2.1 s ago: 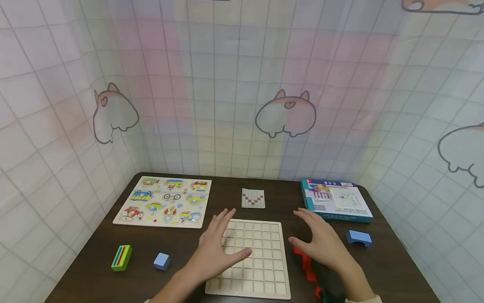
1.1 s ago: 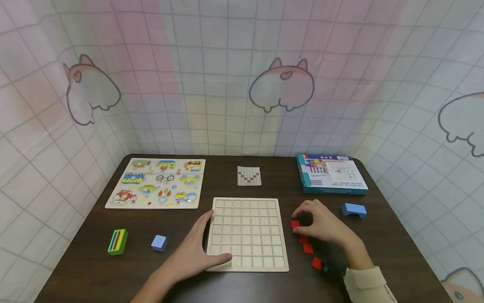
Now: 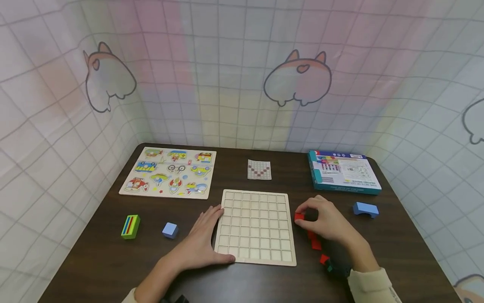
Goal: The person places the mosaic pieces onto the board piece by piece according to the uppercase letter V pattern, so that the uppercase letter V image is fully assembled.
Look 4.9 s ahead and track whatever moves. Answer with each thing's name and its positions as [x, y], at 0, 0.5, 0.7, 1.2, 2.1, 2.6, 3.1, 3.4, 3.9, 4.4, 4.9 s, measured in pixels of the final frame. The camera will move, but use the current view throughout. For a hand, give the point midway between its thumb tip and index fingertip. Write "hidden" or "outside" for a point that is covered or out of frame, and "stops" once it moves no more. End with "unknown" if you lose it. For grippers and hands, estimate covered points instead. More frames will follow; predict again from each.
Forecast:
red square mosaic tile: [299, 217] [287, 220] [278, 227] [264, 235] [255, 240] stops
right hand: [293, 215] [280, 220] [274, 226] [259, 235] [250, 240] [250, 241] [251, 239] [256, 234] [276, 222] [301, 216] [318, 218]

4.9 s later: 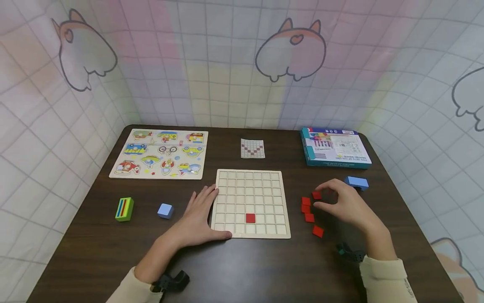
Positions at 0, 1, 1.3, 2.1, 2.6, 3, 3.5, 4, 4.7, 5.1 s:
red square mosaic tile: hidden [326, 206] [326, 206] [324, 205] [315, 204] [304, 203] [288, 204] [274, 204] [256, 206] [248, 208]
right hand: [311, 196] [319, 205] [319, 206] [316, 203] [308, 200] [298, 200] [283, 202] [270, 203] [253, 205] [245, 207]

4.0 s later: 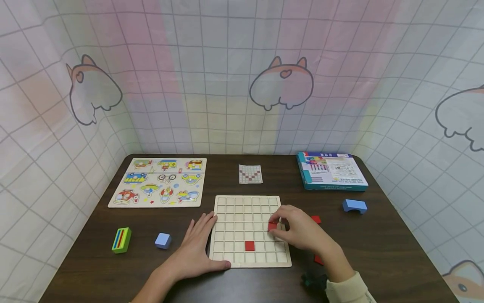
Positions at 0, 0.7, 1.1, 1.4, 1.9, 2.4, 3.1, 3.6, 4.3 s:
red square mosaic tile: [272, 227] [255, 230] [246, 232] [242, 233] [240, 234] stops
right hand: [269, 226] [251, 229] [243, 231] [239, 231] [237, 233] [236, 234] [239, 231] [254, 228] [280, 219]

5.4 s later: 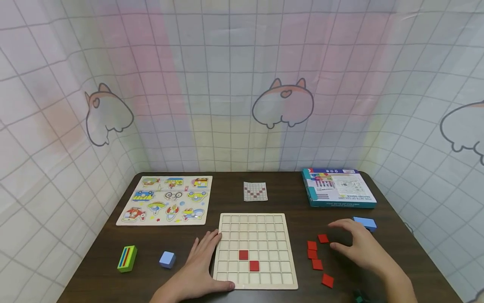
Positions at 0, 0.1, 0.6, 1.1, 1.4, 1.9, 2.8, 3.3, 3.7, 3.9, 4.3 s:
red square mosaic tile: [323, 238] [323, 238] [323, 238] [323, 238] [322, 238] [323, 238] [309, 233] [291, 236] [283, 237] [280, 238] [274, 240]
right hand: [324, 232] [326, 232] [327, 232] [319, 232] [316, 233] [315, 236] [302, 230] [286, 233] [278, 235] [275, 236] [269, 238]

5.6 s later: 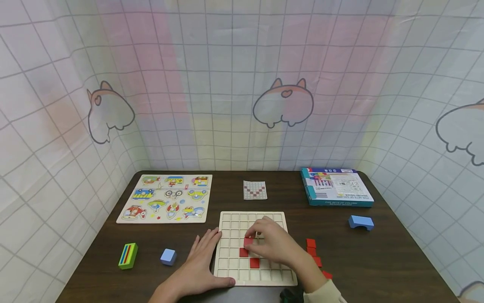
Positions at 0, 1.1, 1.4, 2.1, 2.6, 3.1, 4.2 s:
red square mosaic tile: [249, 242] [234, 243] stops
right hand: [245, 239] [231, 240] [231, 240] [232, 240] [240, 236] [250, 236] [276, 233]

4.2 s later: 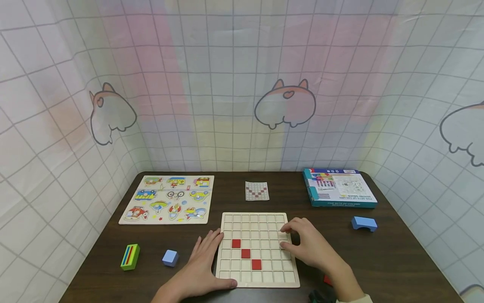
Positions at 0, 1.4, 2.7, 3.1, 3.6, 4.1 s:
red square mosaic tile: hidden [313, 244] [307, 240] [298, 236] [284, 237] [275, 237]
right hand: [278, 235] [304, 239] [299, 235] [290, 232] [277, 234] [268, 235]

